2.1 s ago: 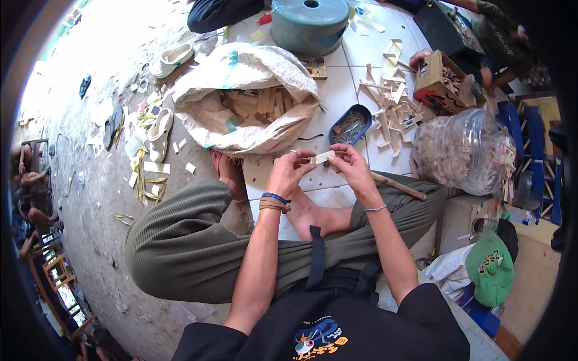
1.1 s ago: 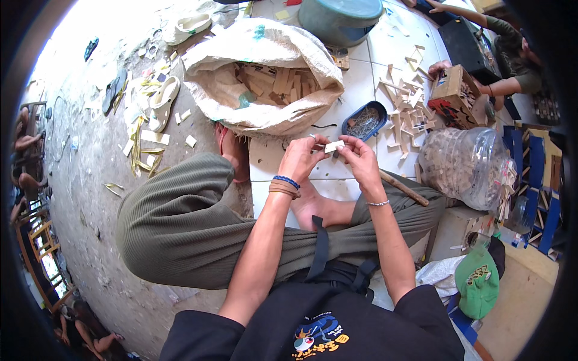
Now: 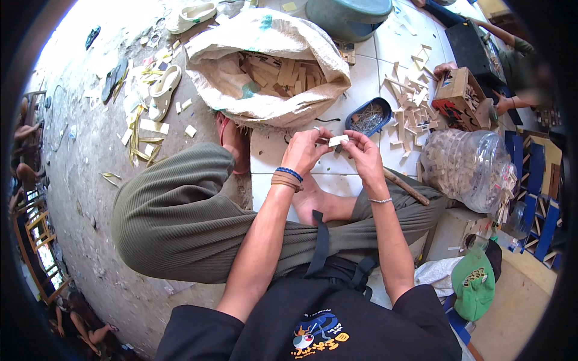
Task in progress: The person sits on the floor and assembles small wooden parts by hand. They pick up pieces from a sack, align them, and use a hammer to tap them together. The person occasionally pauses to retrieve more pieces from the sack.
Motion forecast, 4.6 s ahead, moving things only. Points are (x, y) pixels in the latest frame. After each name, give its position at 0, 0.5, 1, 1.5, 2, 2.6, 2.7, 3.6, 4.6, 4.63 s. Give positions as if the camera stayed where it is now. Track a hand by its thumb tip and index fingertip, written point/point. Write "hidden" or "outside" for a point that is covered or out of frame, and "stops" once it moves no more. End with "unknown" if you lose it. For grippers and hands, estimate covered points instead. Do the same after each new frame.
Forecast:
right hand: (343, 141)/(343, 133) (343, 142)/(343, 133) (345, 140)/(344, 133) (373, 114)/(370, 112) (369, 120)/(370, 115) (376, 116)/(380, 113) (376, 116)/(380, 113) (379, 112)/(377, 105) (380, 106)/(379, 107) (380, 106)/(379, 106)

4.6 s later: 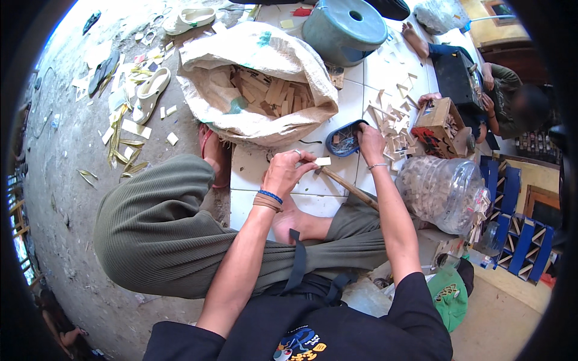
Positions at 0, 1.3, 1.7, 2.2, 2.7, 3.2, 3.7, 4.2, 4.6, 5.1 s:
right hand: (361, 130)/(360, 130) (360, 132)/(359, 133) (329, 164)/(331, 160) (322, 165)/(325, 163) (322, 165)/(325, 163) (322, 165)/(325, 163) (322, 167)/(320, 161) (321, 164)/(321, 156) (324, 158)/(322, 153) (324, 158)/(321, 155)

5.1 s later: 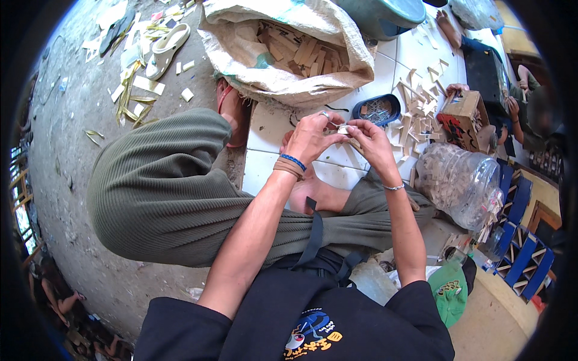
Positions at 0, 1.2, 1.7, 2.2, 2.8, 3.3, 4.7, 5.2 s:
left hand: (346, 139)/(341, 119) (337, 136)/(338, 124) (338, 136)/(338, 124) (339, 135)/(339, 125) (338, 135)/(339, 125) (340, 137)/(338, 124) (336, 124)/(334, 119) (338, 123)/(335, 119)

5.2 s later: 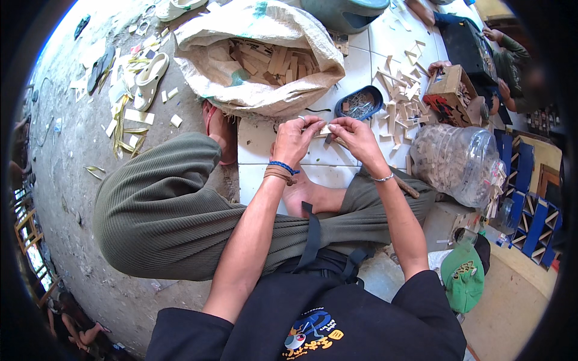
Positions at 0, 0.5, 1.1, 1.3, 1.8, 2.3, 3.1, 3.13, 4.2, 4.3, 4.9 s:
hammer with wooden handle: (396, 180) (396, 180) (396, 180) (396, 180) (366, 157) (371, 154) (349, 147) (349, 148) (354, 145) stops
left hand: (321, 124)/(318, 120) (321, 124)/(318, 120) (319, 129)/(322, 123) (318, 131)/(321, 125) stops
right hand: (331, 127)/(330, 126) (331, 127)/(330, 126) (330, 127)/(328, 126) (330, 126)/(327, 125) (354, 154)/(365, 147) (373, 175)/(378, 165) (359, 173)/(360, 148) (358, 174)/(357, 147) (360, 172)/(364, 147) stops

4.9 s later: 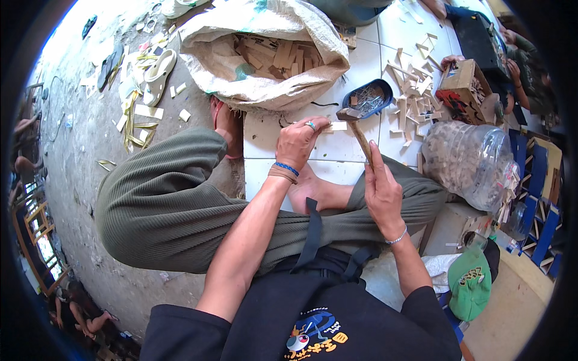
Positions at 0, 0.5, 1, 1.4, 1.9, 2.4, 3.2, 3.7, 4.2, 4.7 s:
hammer with wooden handle: (361, 139) (355, 142) (343, 105) (343, 103) (343, 103) (344, 104) (343, 102) (341, 103) (339, 101) (343, 104)
left hand: (323, 128)/(327, 122) (323, 128)/(327, 122) (325, 129)/(328, 122) (334, 135)/(330, 120) (334, 133)/(329, 121) stops
right hand: (367, 169)/(373, 142) (364, 167)/(368, 140) (341, 123)/(346, 128) (343, 123)/(348, 132) (343, 123)/(349, 132) (342, 123)/(348, 127) stops

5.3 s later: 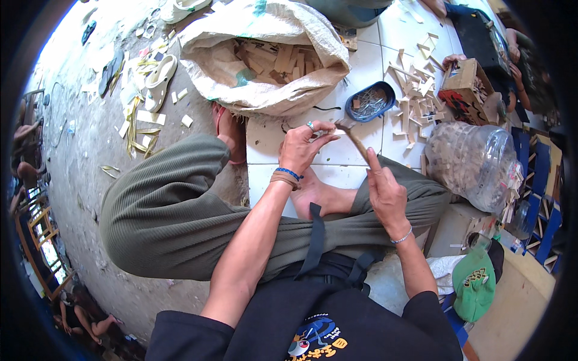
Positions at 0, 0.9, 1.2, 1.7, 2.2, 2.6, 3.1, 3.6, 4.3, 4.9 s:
small wooden strip assembly: (337, 133) (339, 130) (340, 129) (335, 130) (339, 129) (339, 128) (341, 128) (340, 120) (340, 123) (386, 58)
hammer with wooden handle: (358, 145) (368, 146) (365, 145) (356, 143) (367, 142) (372, 146) (352, 148) (375, 137) (408, 128) (353, 150)
left hand: (332, 138)/(329, 128) (334, 137)/(331, 120) (333, 136)/(329, 115) (333, 137)/(328, 116) (329, 137)/(328, 115) (329, 136)/(328, 114) (328, 136)/(327, 114) (334, 133)/(326, 115) (316, 99)/(313, 89) (390, 66)/(377, 57)
right hand: (369, 175)/(370, 150) (372, 175)/(373, 150) (372, 174)/(374, 149) (367, 172)/(366, 147) (369, 170)/(373, 146) (370, 174)/(377, 150) (366, 174)/(363, 148) (374, 162)/(387, 138) (392, 155)/(388, 142) (348, 147)/(341, 147)

